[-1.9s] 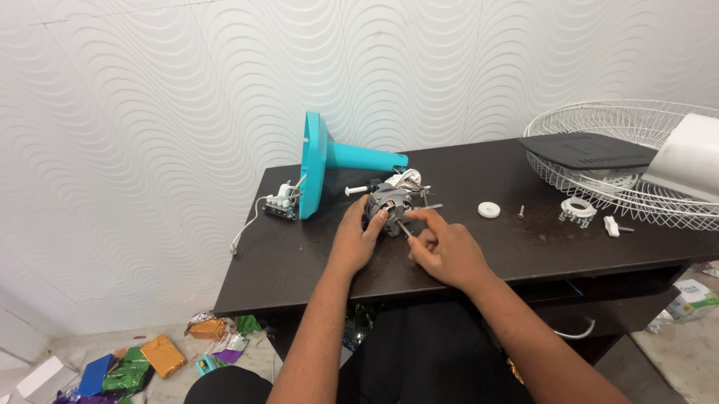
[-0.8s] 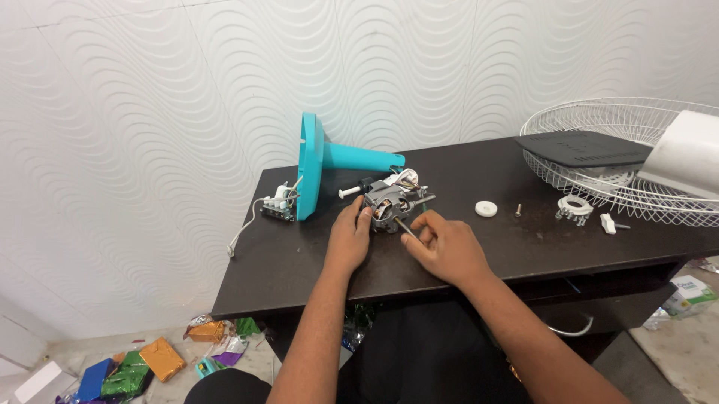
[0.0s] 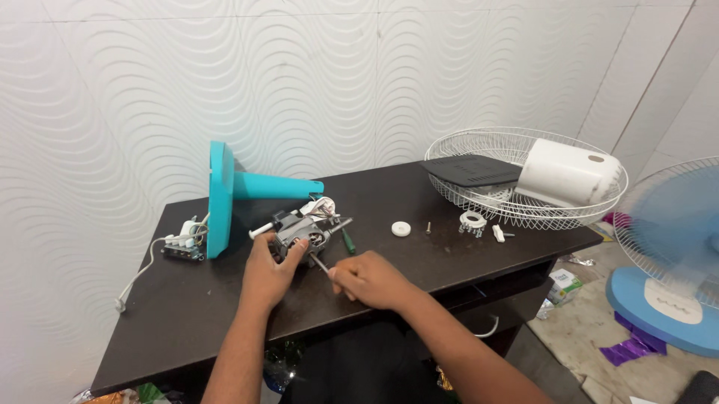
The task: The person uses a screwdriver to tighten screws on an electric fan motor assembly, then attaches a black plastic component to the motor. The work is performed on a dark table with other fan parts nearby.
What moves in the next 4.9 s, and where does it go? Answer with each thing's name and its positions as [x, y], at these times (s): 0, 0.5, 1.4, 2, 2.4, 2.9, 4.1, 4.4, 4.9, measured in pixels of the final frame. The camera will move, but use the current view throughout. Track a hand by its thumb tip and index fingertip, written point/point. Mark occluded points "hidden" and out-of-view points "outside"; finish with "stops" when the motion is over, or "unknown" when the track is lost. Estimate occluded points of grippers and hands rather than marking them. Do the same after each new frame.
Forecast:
metal fan motor with black gearbox: [299, 235] [299, 239] [300, 243] [300, 243] [300, 243] [301, 242] [309, 249] stops
left hand: [304, 242]/[277, 237] [264, 229]/[264, 251] [237, 235]/[245, 253] [233, 246]/[208, 244] [267, 236]/[258, 235] [274, 236]/[258, 238] [275, 240]/[275, 252] [273, 237]/[275, 251] [290, 245]/[291, 252]
right hand: [334, 272]/[343, 291] [362, 260]/[366, 270] [367, 252]/[375, 265] stops

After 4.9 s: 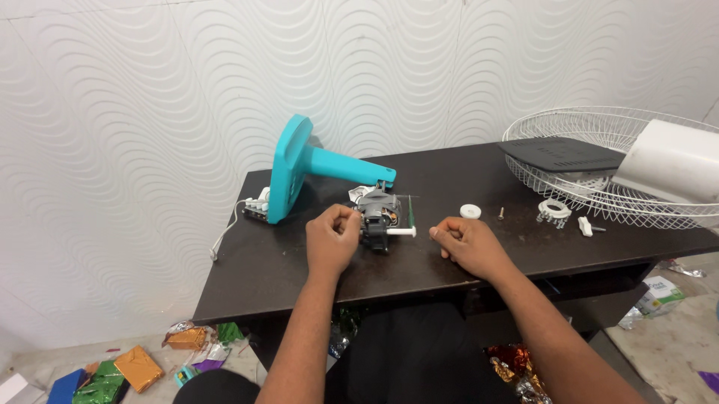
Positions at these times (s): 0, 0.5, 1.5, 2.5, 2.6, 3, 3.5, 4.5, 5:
metal fan motor with black gearbox: [379, 218] [380, 217] [393, 209] [398, 215] stops
left hand: [356, 214]/[357, 221] [363, 228]/[366, 221] [392, 255]/[369, 204] [399, 221]/[373, 192] [405, 233]/[376, 195] [404, 249]/[378, 193] [400, 240]/[384, 192] stops
right hand: [432, 232]/[438, 244] [433, 229]/[437, 242] [433, 227]/[429, 217] [428, 239]/[432, 239] [427, 237]/[431, 238] [425, 240]/[433, 238] [477, 218]/[475, 216] [593, 219]/[596, 214] [571, 217]/[572, 210]

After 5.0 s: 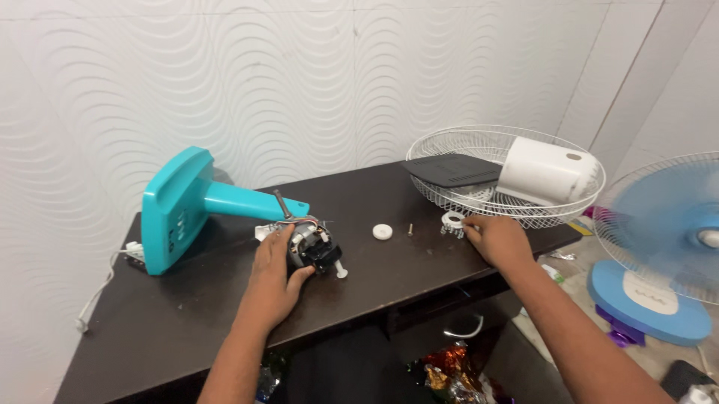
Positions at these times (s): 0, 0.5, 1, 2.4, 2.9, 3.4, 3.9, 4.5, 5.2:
left hand: [311, 268]/[290, 223] [311, 269]/[289, 224] [311, 271]/[292, 225] [307, 270]/[291, 227] [308, 270]/[291, 228] [309, 262]/[286, 226] [309, 262]/[275, 229] [302, 250]/[282, 246] [303, 251]/[279, 247]
right hand: [465, 227]/[466, 220] [470, 220]/[473, 215] [322, 262]/[327, 260] [319, 267]/[318, 258] [317, 269]/[316, 259] [321, 269]/[318, 260] [322, 267]/[320, 258] stops

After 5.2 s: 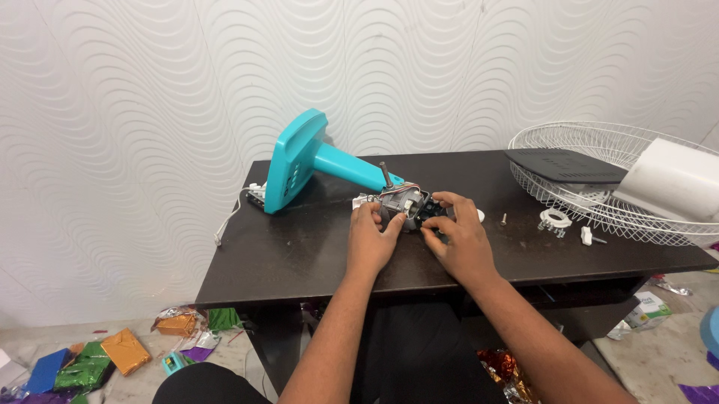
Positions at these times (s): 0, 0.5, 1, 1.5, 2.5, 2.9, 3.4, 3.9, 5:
small metal screw: hidden hidden [466, 248] [466, 248] [460, 248] [458, 248] [427, 219] [422, 219] [419, 222]
left hand: [403, 217]/[379, 209] [400, 215]/[380, 212] [399, 216]/[381, 215] [402, 220]/[375, 197] [391, 217]/[387, 219] [394, 209]/[387, 217] [394, 213]/[389, 221] [395, 217]/[391, 217] [391, 213]/[367, 196]
right hand: [424, 233]/[427, 226] [426, 230]/[430, 224] [485, 203]/[486, 201] [468, 249]/[466, 236] [464, 249]/[470, 249] [463, 252]/[464, 248] [434, 225]/[435, 218] [428, 229]/[430, 223] [427, 230]/[426, 220]

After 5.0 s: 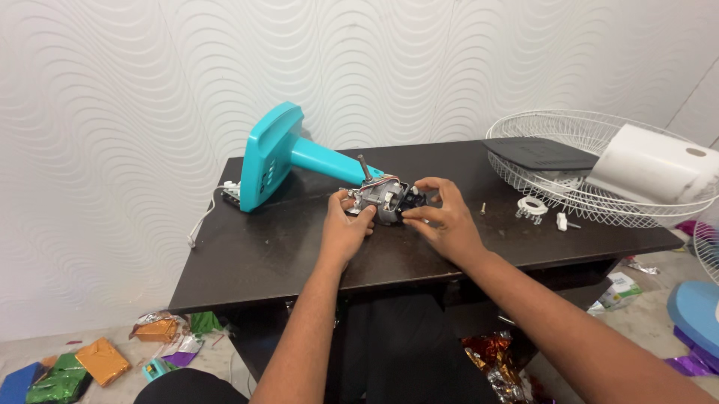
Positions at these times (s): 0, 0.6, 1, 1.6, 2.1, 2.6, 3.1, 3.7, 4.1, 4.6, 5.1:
metal fan motor with black gearbox: [386, 200] [388, 200] [389, 199] [390, 199] [391, 199] [396, 195] stops
small metal screw: [400, 217] [402, 216] [405, 215] [406, 214] [407, 212] [425, 209] [421, 210] [413, 215] stops
left hand: [372, 209]/[348, 193] [374, 209]/[351, 195] [374, 211]/[353, 196] [375, 212]/[354, 197] [375, 213]/[355, 197] [381, 212]/[357, 185] [405, 225]/[395, 169] [400, 224]/[392, 176] stops
right hand: [408, 224]/[407, 215] [407, 224]/[409, 215] [409, 220]/[412, 214] [410, 218]/[417, 212] [411, 216]/[418, 211] [428, 210]/[429, 210] [426, 210]/[425, 209] [419, 210]/[418, 211] stops

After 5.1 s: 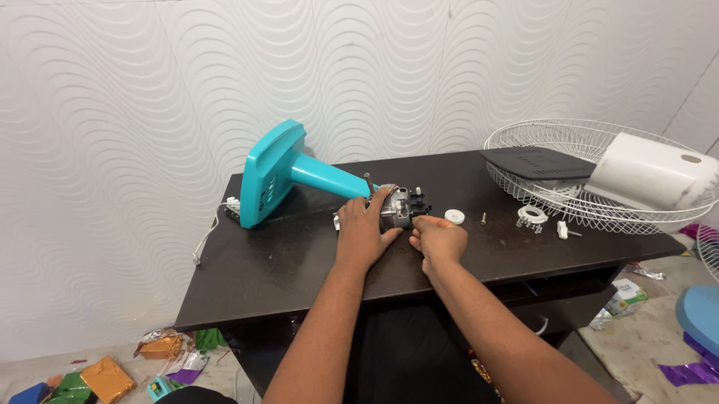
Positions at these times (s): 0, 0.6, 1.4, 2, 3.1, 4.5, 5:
left hand: [398, 232]/[386, 188] [397, 233]/[386, 188] [402, 230]/[391, 186] [394, 230]/[383, 188] [378, 231]/[371, 192] [389, 228]/[378, 186] [391, 227]/[377, 183]
right hand: [417, 220]/[415, 220] [417, 221]/[415, 219] [503, 228]/[507, 236] [480, 273]/[480, 261] [423, 237]/[416, 227] [424, 233]/[431, 225] [423, 234]/[429, 228]

